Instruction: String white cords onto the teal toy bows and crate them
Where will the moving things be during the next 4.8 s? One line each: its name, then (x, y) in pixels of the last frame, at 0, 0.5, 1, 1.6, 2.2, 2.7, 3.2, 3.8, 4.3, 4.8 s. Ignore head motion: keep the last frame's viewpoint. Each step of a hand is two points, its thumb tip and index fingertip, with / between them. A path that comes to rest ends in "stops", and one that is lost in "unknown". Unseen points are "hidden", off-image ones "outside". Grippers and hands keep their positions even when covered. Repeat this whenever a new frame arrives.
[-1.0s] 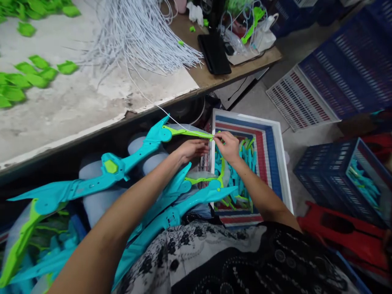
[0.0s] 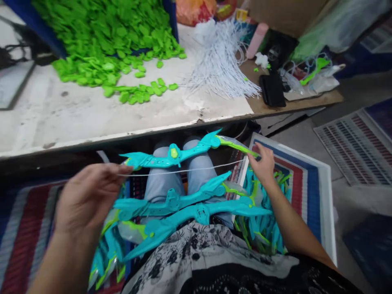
teal toy bow with green tips: (174, 156) (184, 152) (181, 152) (181, 152) (171, 157) (156, 160) (172, 160) stops
white cord: (190, 171) (182, 182) (144, 177) (138, 177) (133, 187) (49, 167) (53, 178) (38, 178) (144, 171) (148, 170)
left hand: (117, 168)/(115, 171) (113, 189)/(120, 187) (51, 169)/(61, 167) (52, 164)/(54, 160) (56, 179)/(65, 172) (56, 176)/(69, 172) (43, 185)/(42, 174) (30, 175)/(36, 176) (6, 186)/(36, 181) (17, 182)/(34, 183)
right hand: (247, 152)/(252, 141) (149, 165)/(142, 157) (152, 159)/(148, 154) (156, 160)/(150, 156) (68, 171)/(74, 171) (33, 136)/(40, 138) (54, 175)/(58, 178) (42, 186)/(47, 189) (26, 182)/(32, 185) (27, 183)/(15, 186)

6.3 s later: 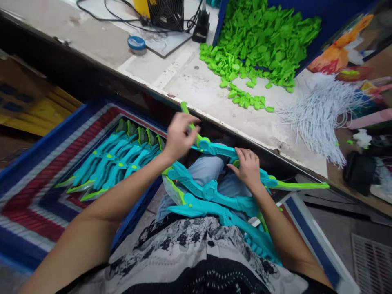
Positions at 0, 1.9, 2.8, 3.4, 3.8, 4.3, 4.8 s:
teal toy bow with green tips: (236, 157) (157, 168) (157, 168) hidden hidden hidden hidden
teal toy bow with green tips: (210, 192) (210, 192) (229, 161) (243, 164) stops
teal toy bow with green tips: (225, 217) hidden (226, 200) stops
small green plastic cap: hidden hidden (266, 131) (265, 137) (237, 166) (236, 168) (235, 171)
right hand: (229, 161)/(233, 149) (243, 113)/(244, 107) (270, 128)/(269, 126) (263, 143)/(261, 138) (237, 174)/(234, 167) (233, 170)/(240, 159) (232, 170)/(240, 159)

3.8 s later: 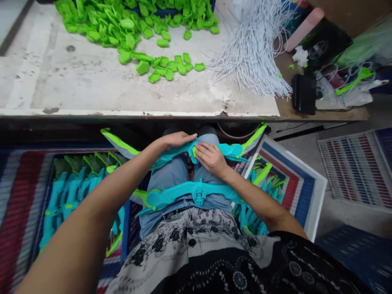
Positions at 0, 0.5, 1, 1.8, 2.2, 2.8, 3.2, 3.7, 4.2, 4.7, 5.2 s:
teal toy bow with green tips: (195, 151) (196, 149) (197, 149) (188, 150) (188, 152) (191, 151) (189, 151) (187, 155) stops
teal toy bow with green tips: (198, 192) (198, 192) (198, 192) (198, 192) (198, 192) (198, 192) (198, 192) (198, 191) (196, 174) stops
small green plastic cap: hidden hidden hidden (178, 60) (189, 140) (191, 152) (190, 151) stops
small green plastic cap: (200, 67) (200, 67) (200, 67) (200, 67) (200, 67) (200, 67) (200, 67) (198, 67) (205, 109) (196, 177) (197, 179)
left hand: (199, 139)/(192, 148) (198, 152)/(194, 150) (198, 152)/(192, 149) (191, 156)/(191, 140) (193, 139)/(191, 145) (195, 147)/(194, 144) (191, 146)/(191, 139) (196, 197)/(196, 177) (196, 177)/(193, 167) (195, 169)/(195, 171) (197, 175)/(197, 173)
right hand: (198, 159)/(193, 154) (193, 157)/(196, 141) (193, 157)/(196, 141) (177, 68)/(176, 70) (189, 143)/(188, 137) (190, 155)/(192, 139) (188, 131)/(188, 127) (198, 69)/(195, 73) (204, 111)/(204, 106) (198, 186)/(194, 178) (196, 185)/(194, 172)

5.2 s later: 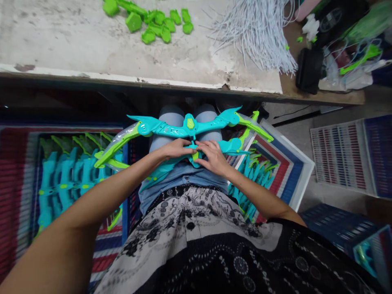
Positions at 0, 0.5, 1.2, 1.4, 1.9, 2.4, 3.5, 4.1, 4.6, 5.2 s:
teal toy bow with green tips: (195, 154) (195, 154) (193, 174) (192, 165) (193, 163) (193, 165) (188, 157) stops
white cord: hidden hidden hidden hidden hidden hidden hidden hidden (273, 97) (263, 87)
small green plastic cap: hidden hidden (165, 35) (159, 34) (195, 94) (193, 164) (189, 157) stops
left hand: (195, 152)/(195, 151) (198, 155)/(196, 153) (190, 179)/(203, 173) (189, 176)/(203, 170) (196, 162)/(196, 152) (195, 150)/(196, 154) (189, 149)/(186, 143) (195, 131)/(188, 119) (195, 131)/(188, 118) (206, 128)/(200, 117)
right hand: (195, 161)/(193, 149) (196, 163)/(195, 144) (170, 50)/(172, 45) (157, 38)/(158, 30) (197, 104)/(195, 96) (196, 170)/(192, 164) (244, 79)/(239, 79) (251, 56)/(253, 55) (269, 103)/(272, 102) (282, 103)/(283, 102)

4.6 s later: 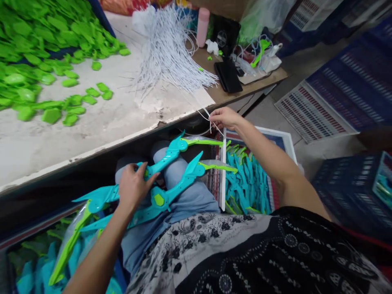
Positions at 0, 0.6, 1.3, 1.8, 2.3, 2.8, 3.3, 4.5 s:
white cord: (205, 113) (192, 107) (215, 136) (213, 140) (211, 191) (188, 214) stops
white cord: (197, 100) (204, 94) (208, 117) (208, 118) (211, 126) (208, 131) (215, 134) (229, 151)
left hand: (157, 172)/(146, 162) (160, 167)/(154, 159) (228, 180)/(229, 178) (233, 179)/(234, 177) (207, 199)/(200, 208) (138, 241)/(141, 238) (233, 168)/(230, 171) (216, 153)/(214, 155)
right hand: (207, 116)/(209, 115) (220, 110)/(221, 108) (246, 172)/(246, 173) (243, 174)/(242, 175) (239, 174)/(235, 172) (249, 162)/(245, 167) (246, 141)/(236, 151) (229, 151)/(226, 153)

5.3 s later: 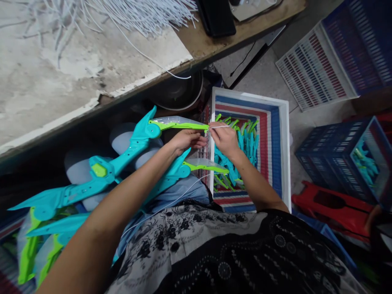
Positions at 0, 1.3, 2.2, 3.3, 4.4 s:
teal toy bow with green tips: (102, 172) (115, 168) (116, 153) (116, 153) (110, 162)
white cord: (214, 127) (124, 165) (25, 251) (29, 243) (5, 260)
right hand: (210, 130)/(206, 128) (205, 127)/(209, 114) (89, 176)/(82, 169) (85, 180)/(78, 173) outside

